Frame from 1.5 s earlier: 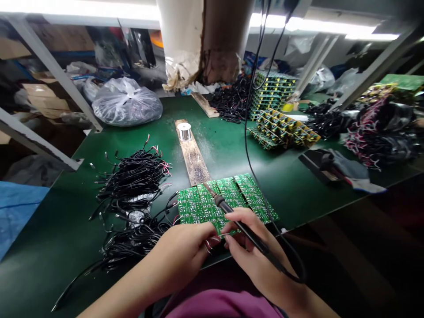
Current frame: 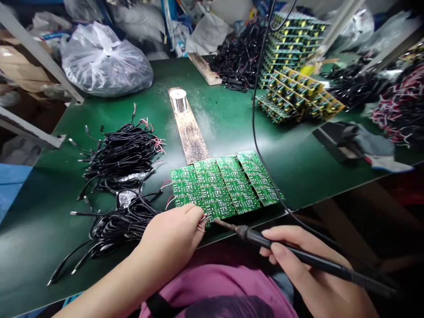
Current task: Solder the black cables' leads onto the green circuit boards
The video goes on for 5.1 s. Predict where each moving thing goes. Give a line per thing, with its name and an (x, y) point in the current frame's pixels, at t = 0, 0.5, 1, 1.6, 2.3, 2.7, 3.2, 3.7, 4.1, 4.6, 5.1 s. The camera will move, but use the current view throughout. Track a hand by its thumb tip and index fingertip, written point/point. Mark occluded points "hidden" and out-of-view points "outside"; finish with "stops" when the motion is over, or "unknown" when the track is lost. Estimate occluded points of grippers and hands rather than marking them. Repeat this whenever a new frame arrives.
black soldering iron: (293, 254) (289, 249) (288, 253) (294, 249) (289, 250) (299, 244) (299, 247) (301, 248) (299, 252) (289, 250) (288, 250)
right hand: (276, 244)/(267, 237) (272, 239)/(263, 233) (273, 244)/(264, 238) (278, 243)/(269, 235) (272, 243)/(264, 234) (286, 236)/(275, 230) (285, 239)/(276, 231) (288, 240)/(278, 233) (284, 243)/(274, 235) (273, 243)/(265, 235) (273, 245)/(265, 236)

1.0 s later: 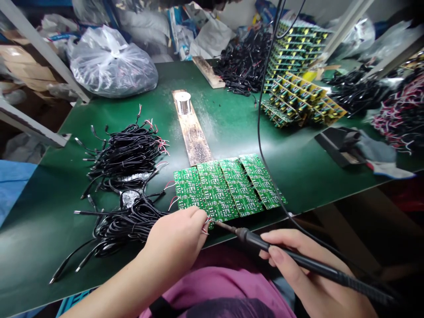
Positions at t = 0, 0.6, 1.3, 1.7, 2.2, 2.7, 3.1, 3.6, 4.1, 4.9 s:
black soldering iron: (291, 256) (298, 253) (292, 254) (302, 248) (302, 251) (305, 252) (303, 255) (293, 253) stops
right hand: (277, 247)/(268, 241) (282, 246)/(272, 238) (275, 246)/(267, 237) (289, 239)/(279, 233) (288, 242)/(279, 234) (291, 244)/(281, 236) (287, 246)/(277, 238) (276, 246)/(268, 238) stops

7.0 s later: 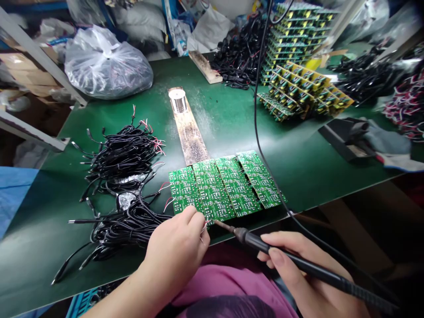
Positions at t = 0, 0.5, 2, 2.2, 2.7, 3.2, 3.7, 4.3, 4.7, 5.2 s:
black soldering iron: (290, 258) (290, 259) (296, 258) (297, 257) (296, 240) (240, 218) (230, 210) (269, 233) (265, 232) (265, 231)
bunch of black cables: (126, 230) (130, 230) (130, 230) (131, 229) (120, 218) (113, 219) (115, 223) (124, 221) stops
left hand: (201, 224)/(199, 233) (202, 224)/(201, 232) (202, 223)/(201, 232) (202, 226)/(201, 234) (187, 197)/(185, 201) (189, 203)/(196, 204) (191, 206)/(193, 210) (194, 204)/(193, 208) stops
right hand: (277, 252)/(266, 243) (278, 253)/(269, 242) (284, 250)/(274, 241) (283, 250)/(273, 240) (283, 232)/(274, 223) (218, 216)/(217, 197) (216, 206)/(211, 192) (257, 229)/(249, 222) (252, 229)/(247, 220) (252, 229)/(246, 220)

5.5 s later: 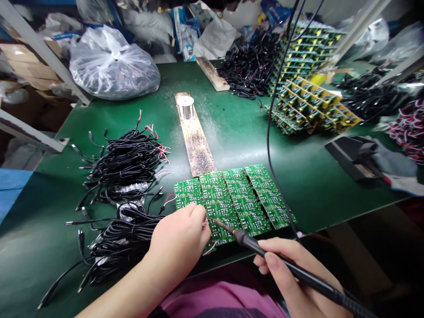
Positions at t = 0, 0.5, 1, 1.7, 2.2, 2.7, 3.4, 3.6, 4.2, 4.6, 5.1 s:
black soldering iron: (285, 263) (319, 255) (243, 153) (236, 149) (301, 217) (297, 239) (298, 249) (302, 249) (308, 233) (239, 154) (221, 155)
bunch of black cables: (125, 241) (124, 241) (124, 238) (122, 237) (125, 238) (128, 239) (126, 239) (126, 240) (120, 234) (123, 216) (107, 226)
left hand: (202, 219)/(200, 225) (201, 219)/(200, 226) (201, 220)/(201, 227) (200, 220)/(202, 227) (204, 224)/(204, 233) (207, 225)/(206, 231) (207, 225)/(206, 233) (207, 225)/(205, 232) (197, 217)/(198, 223) (196, 201)/(189, 206) (195, 207)/(198, 214)
right hand: (269, 258)/(261, 245) (301, 246)/(290, 232) (228, 151)/(224, 149) (222, 148)/(219, 146) (280, 213)/(271, 200) (274, 231)/(264, 228) (277, 247)/(269, 231) (283, 246)/(274, 230) (285, 226)/(275, 216) (222, 153)/(216, 151) (207, 155)/(203, 153)

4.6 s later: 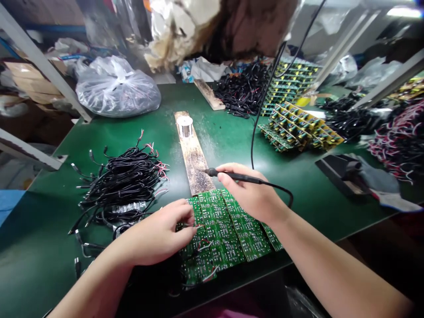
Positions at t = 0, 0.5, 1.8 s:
black soldering iron: (237, 177) (220, 177) (271, 225)
bunch of black cables: (123, 243) (105, 255) (109, 258)
left hand: (196, 223)/(190, 229) (196, 230)/(198, 237) (197, 223)/(197, 230)
right hand: (221, 176)/(216, 173) (207, 177)/(203, 174) (253, 220)/(246, 211)

